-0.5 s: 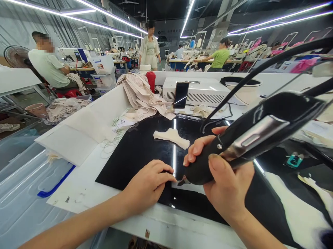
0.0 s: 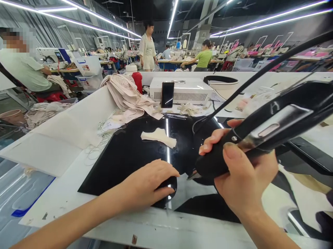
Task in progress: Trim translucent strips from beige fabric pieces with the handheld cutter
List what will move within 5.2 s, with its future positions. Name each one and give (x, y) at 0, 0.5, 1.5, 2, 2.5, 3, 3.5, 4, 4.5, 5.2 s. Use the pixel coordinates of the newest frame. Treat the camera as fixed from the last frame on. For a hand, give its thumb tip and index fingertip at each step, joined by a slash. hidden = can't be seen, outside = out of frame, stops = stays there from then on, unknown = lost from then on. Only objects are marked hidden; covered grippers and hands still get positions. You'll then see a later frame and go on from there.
black handheld electric cutter: (265, 130) (249, 128) (242, 142) (238, 152) (237, 155) (266, 137) (264, 133) (252, 137) (246, 142) (249, 150)
translucent shaped piece: (186, 189) (186, 187) (184, 192) (178, 194) (175, 197) (183, 183) (175, 177) (174, 178) (174, 181) (175, 183)
left hand: (173, 190)/(182, 180) (175, 192)/(186, 170) (176, 212)/(188, 178) (179, 215)/(189, 175) (177, 212)/(191, 175) (169, 193)/(166, 190) (177, 191)/(180, 171) (180, 213)/(186, 177) (181, 209)/(188, 180) (182, 210)/(188, 178)
right hand: (221, 139)/(231, 125) (212, 141)/(220, 125) (211, 157)/(216, 136) (206, 165)/(209, 144) (206, 172)/(207, 146) (234, 141)/(241, 126) (220, 144)/(228, 129) (209, 149)/(219, 132) (208, 151)/(216, 136) (213, 164)/(217, 143)

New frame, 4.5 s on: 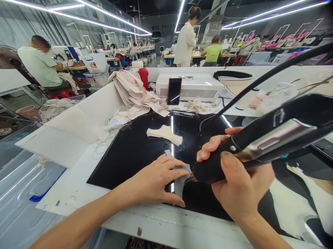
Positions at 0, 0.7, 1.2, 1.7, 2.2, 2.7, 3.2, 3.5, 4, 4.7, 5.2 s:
black handheld electric cutter: (263, 140) (268, 149) (267, 158) (295, 141) (297, 123) (277, 134) (270, 138) (269, 137) (270, 143) (269, 146) (266, 155)
translucent shaped piece: (180, 178) (180, 180) (181, 179) (187, 166) (189, 165) (186, 174) (185, 175) (185, 176) (185, 176) (185, 178) (184, 179)
left hand: (186, 206)/(194, 178) (187, 207)/(194, 176) (186, 206)/(195, 175) (178, 178)/(181, 179) (178, 172)/(184, 171) (182, 182)/(186, 181) (181, 182)/(186, 181) (181, 184)/(187, 181) (179, 200)/(189, 185) (180, 204)/(190, 184) (181, 204)/(189, 185)
right hand: (219, 149)/(228, 133) (224, 162)/(229, 141) (229, 170)/(229, 145) (243, 147)/(254, 131) (240, 132)/(256, 119) (228, 146)/(237, 128) (223, 147)/(235, 132) (221, 147)/(233, 132) (224, 155)/(232, 136) (225, 158)/(232, 138) (224, 167)/(228, 144)

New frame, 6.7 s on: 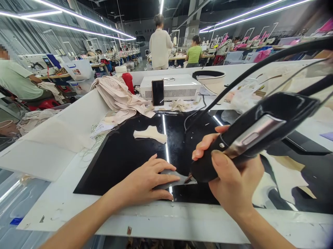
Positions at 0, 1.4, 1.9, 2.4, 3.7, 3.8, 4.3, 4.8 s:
black handheld electric cutter: (251, 137) (251, 137) hidden hidden (279, 109) stops
translucent shaped piece: (176, 178) (171, 178) (173, 179) (164, 175) (155, 134) (154, 134) (162, 139) hidden
left hand: (173, 200)/(181, 180) (166, 175)/(172, 164) (169, 174)/(167, 173) (166, 167)/(164, 166) (155, 131)/(154, 125) (155, 132)/(154, 126) (159, 138)/(162, 135) (213, 191)/(219, 190)
right hand: (210, 148)/(220, 132) (216, 146)/(228, 130) unknown

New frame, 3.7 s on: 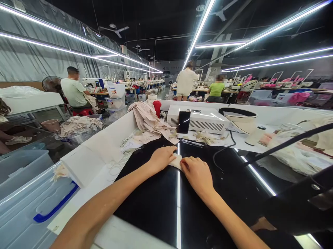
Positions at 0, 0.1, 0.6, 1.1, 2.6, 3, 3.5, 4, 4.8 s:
translucent shaped piece: (176, 161) (176, 161) (186, 169) hidden hidden hidden hidden hidden hidden
left hand: (178, 158)/(177, 151) (178, 158)/(176, 152) (183, 167)/(186, 165) outside outside outside outside (224, 227)/(214, 225) outside
right hand: (181, 163)/(183, 161) (181, 163)/(183, 162) (205, 220)/(199, 224) outside outside outside unknown

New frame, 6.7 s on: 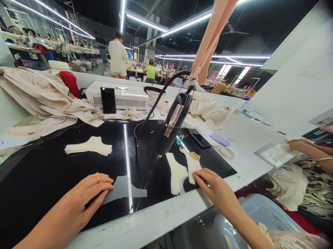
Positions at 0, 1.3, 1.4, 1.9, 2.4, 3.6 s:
left hand: (107, 196)/(114, 187) (183, 178)/(184, 185) (183, 177)/(185, 183) (182, 174)/(185, 179) (184, 176)/(184, 182) (189, 178)/(187, 182)
right hand: (195, 175)/(192, 178) (189, 181)/(186, 184) (190, 181)/(186, 184) (190, 183)/(188, 180) (195, 182)/(189, 181) (201, 174)/(197, 179)

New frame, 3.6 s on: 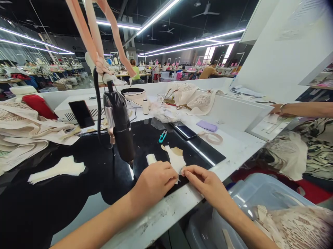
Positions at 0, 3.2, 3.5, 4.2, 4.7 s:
translucent shaped piece: hidden (100, 212) outside (95, 228) (102, 215)
left hand: (175, 177)/(175, 182) (75, 202)/(70, 225) (68, 216)/(67, 228) (83, 216)/(94, 220) (101, 205)/(100, 211)
right hand: (184, 171)/(183, 177) (114, 205)/(126, 223) unknown

